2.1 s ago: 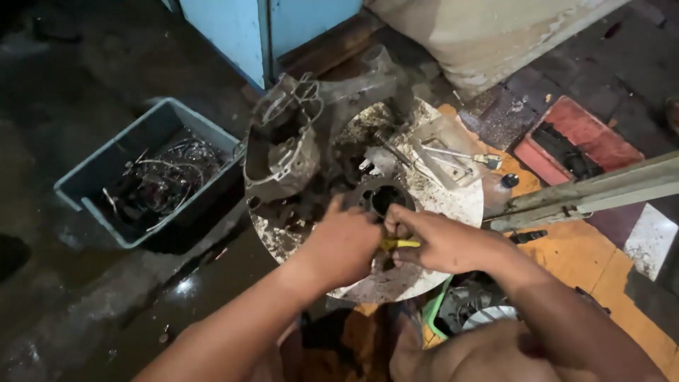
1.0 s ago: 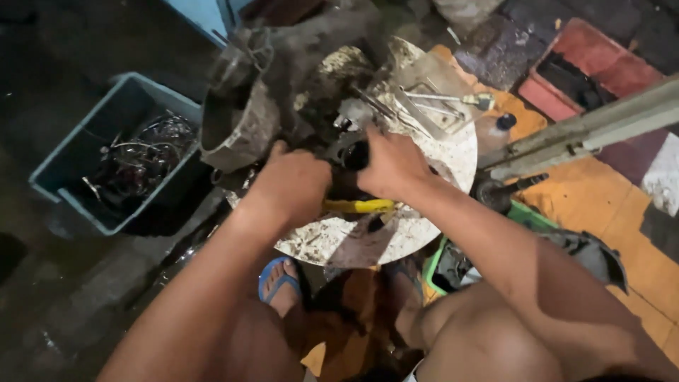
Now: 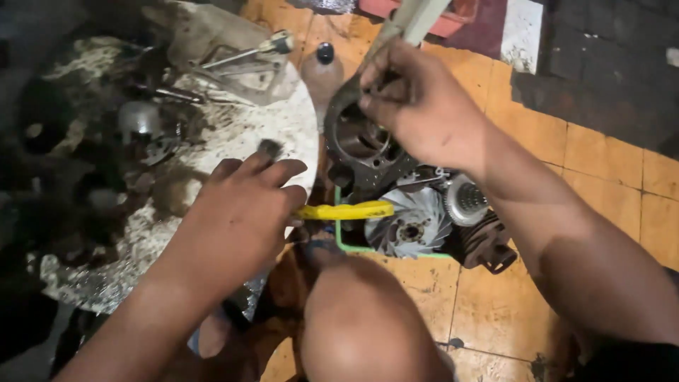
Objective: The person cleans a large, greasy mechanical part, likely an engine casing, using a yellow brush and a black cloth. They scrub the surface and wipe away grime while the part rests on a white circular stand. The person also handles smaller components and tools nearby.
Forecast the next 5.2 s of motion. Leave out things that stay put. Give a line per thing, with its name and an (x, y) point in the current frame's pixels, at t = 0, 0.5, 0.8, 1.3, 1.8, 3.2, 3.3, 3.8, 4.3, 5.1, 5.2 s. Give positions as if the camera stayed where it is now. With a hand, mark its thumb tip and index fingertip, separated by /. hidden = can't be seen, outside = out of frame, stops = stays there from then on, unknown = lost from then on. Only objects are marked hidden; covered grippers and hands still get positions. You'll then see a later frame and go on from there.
yellow wire brush: (313, 213) (341, 193) (333, 195) (325, 197) (323, 195) (421, 293) (421, 293) (435, 283) (447, 275) (411, 207) (351, 188)
dark engine cylinder block: (366, 133) (361, 148) (348, 166) (343, 168) (341, 166) hidden hidden hidden hidden hidden hidden
round dark metal plate: hidden hidden hidden hidden hidden (448, 294) (451, 290) (447, 274) (464, 276) hidden hidden
left hand: (274, 224)/(291, 211) (308, 194)/(326, 191) (300, 199)/(319, 193) (289, 204)/(308, 199) (283, 211)/(302, 197) (427, 280)/(423, 287) (431, 280)/(427, 286) (435, 268)/(429, 273) (445, 266)/(440, 273) (383, 212)/(376, 208) (318, 195)/(320, 203)
right hand: (365, 105)/(367, 91) (365, 143)/(363, 136) (354, 170)/(346, 154) (338, 162)/(340, 152) (355, 161)/(356, 152) (424, 322)/(431, 311) (425, 317)/(430, 304) (423, 301)/(430, 290) (472, 302)/(462, 293) (433, 210)/(414, 201) (373, 185)/(350, 169)

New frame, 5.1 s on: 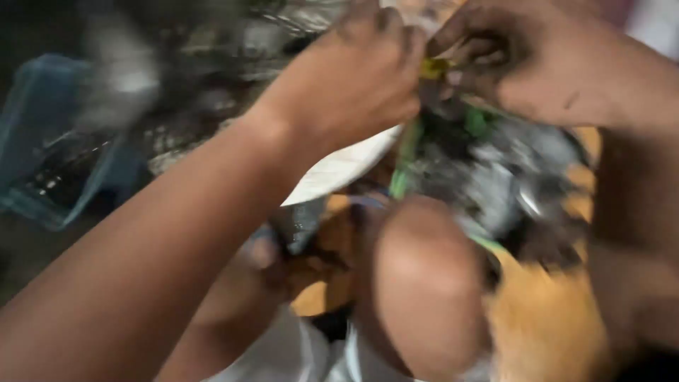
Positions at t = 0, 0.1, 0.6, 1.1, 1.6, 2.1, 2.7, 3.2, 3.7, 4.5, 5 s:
yellow wire brush: (430, 69) (333, 42) outside (188, 46) (150, 21) (153, 28) (189, 91) stops
large grey engine casing: (133, 69) (133, 69) (133, 69) outside outside outside outside outside outside outside outside
left hand: (394, 83)/(387, 81) (313, 54)/(318, 69) (42, 52)/(36, 63) (25, 79)/outside (49, 78)/outside (27, 75)/outside (36, 65)/outside (32, 66)/outside (37, 75)/outside outside outside
right hand: (459, 77)/(435, 65) (383, 38)/(356, 24) (128, 71)/(86, 25) (243, 46)/(255, 39) (216, 52)/(226, 39) (232, 39)/(235, 32) outside (178, 23)/outside (143, 22)/outside outside outside

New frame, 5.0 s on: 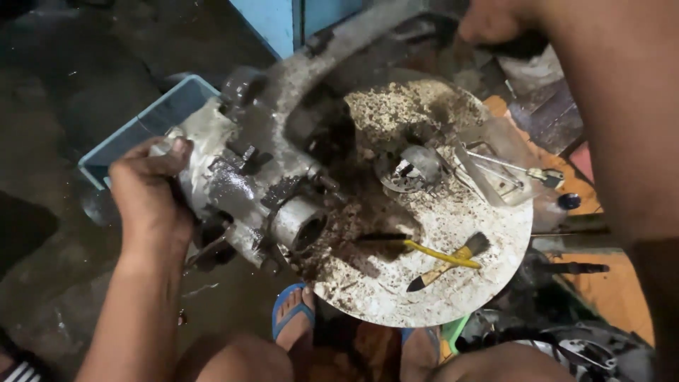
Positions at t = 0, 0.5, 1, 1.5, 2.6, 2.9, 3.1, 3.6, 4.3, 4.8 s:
large grey engine casing: (281, 143) (321, 152) (328, 149) (347, 148) (353, 179) (349, 171) (350, 170) (360, 172) (350, 174) (350, 174)
left hand: (183, 163)/(172, 152) (228, 148)/(236, 143) (185, 174)/(192, 169) (217, 130)/(193, 119) (262, 87)/(231, 77) (258, 78)/(231, 74) (258, 77)/(232, 71) (384, 193)/(358, 133) (458, 282)/(478, 252) (532, 271)/(583, 235)
right hand: (463, 62)/(470, 54) (491, 122)/(528, 86) (498, 140)/(537, 136) (508, 162)/(484, 106) (484, 211)/(468, 193) (475, 189)/(470, 175) (476, 189)/(476, 179) (436, 230)/(427, 216) (515, 262)/(509, 250) (558, 217)/(569, 183)

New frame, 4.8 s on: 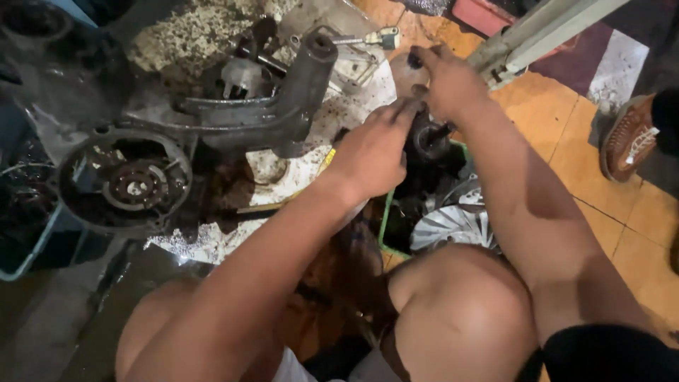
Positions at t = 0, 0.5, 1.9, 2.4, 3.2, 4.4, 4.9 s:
clear plastic bottle with dark cap: (410, 79) (439, 90) outside outside outside (513, 68) (469, 69)
left hand: (386, 154)/(419, 96) (415, 132)/(418, 73) (269, 208)/(251, 177) (250, 203)/(255, 186) (252, 225)/(262, 223) (531, 113)/(507, 5) (470, 101)/(468, 32)
right hand: (416, 86)/(416, 46) (464, 85)/(465, 58) (166, 25)/outside (10, 4)/outside (156, 28)/(142, 17) (458, 129)/(523, 58) (441, 158)/(455, 128)

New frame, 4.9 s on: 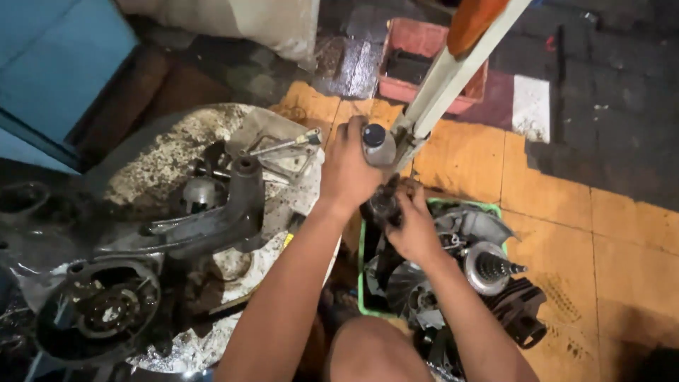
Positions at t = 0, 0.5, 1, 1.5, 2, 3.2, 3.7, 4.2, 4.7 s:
yellow wire brush: (260, 284) (260, 284) (260, 284) (263, 271) (231, 298) outside outside outside outside
large grey engine casing: (117, 260) (117, 260) (117, 260) (117, 260) (117, 260) (143, 236) (150, 250) (162, 244) (158, 239)
clear plastic bottle with dark cap: (376, 151) (359, 172) (350, 176) stops
left hand: (384, 173)/(365, 125) (357, 182)/(350, 151) (350, 210)/(342, 185) (268, 282)/(261, 286) (221, 305)/(230, 297) (58, 325)/(68, 325) (172, 330)/(187, 325) (208, 300)/(188, 308) (185, 325)/(172, 316)
right hand: (385, 221)/(389, 193) (356, 273)/(357, 265) (365, 249)/(360, 243) (293, 270)/(286, 266) (252, 296)/(257, 301) (91, 286)/(65, 271) (85, 238)/(41, 229) (46, 282)/(11, 248) (46, 214)/(56, 188)

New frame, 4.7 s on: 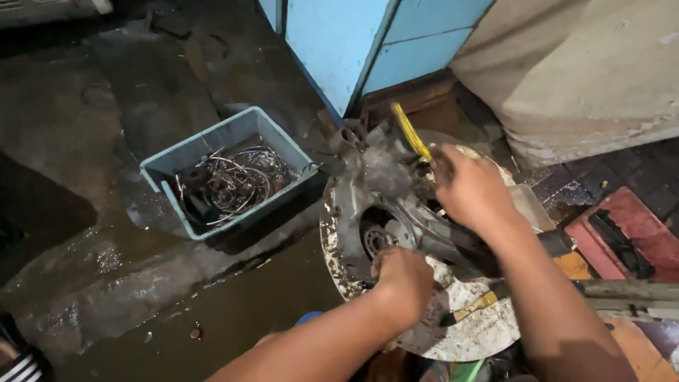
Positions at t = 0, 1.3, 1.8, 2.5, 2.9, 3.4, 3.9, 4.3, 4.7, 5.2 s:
yellow wire brush: (419, 146) (443, 161) (392, 125) (370, 152) (379, 185) (411, 221) (379, 195) (392, 218) (392, 168) (389, 177)
large grey engine casing: (403, 212) (398, 207) (392, 203) (396, 206) (397, 203) (396, 205) (395, 206) (399, 209) (388, 205) (391, 204)
left hand: (413, 293)/(396, 276) (407, 279)/(401, 274) (418, 280)/(409, 279) (411, 286)/(404, 286) (413, 296)/(412, 275) (402, 302)/(402, 281) (390, 290)/(384, 294) (393, 289)/(383, 295) (388, 286)/(382, 287) (341, 225)/(337, 229)
right hand: (438, 166)/(440, 152) (468, 200)/(451, 174) (402, 147)/(399, 135) (395, 192)/(386, 170) (414, 226)/(399, 192) (451, 257)/(429, 227) (409, 234)/(398, 210) (413, 269)/(404, 233) (404, 201)/(400, 176) (400, 210)/(395, 196)

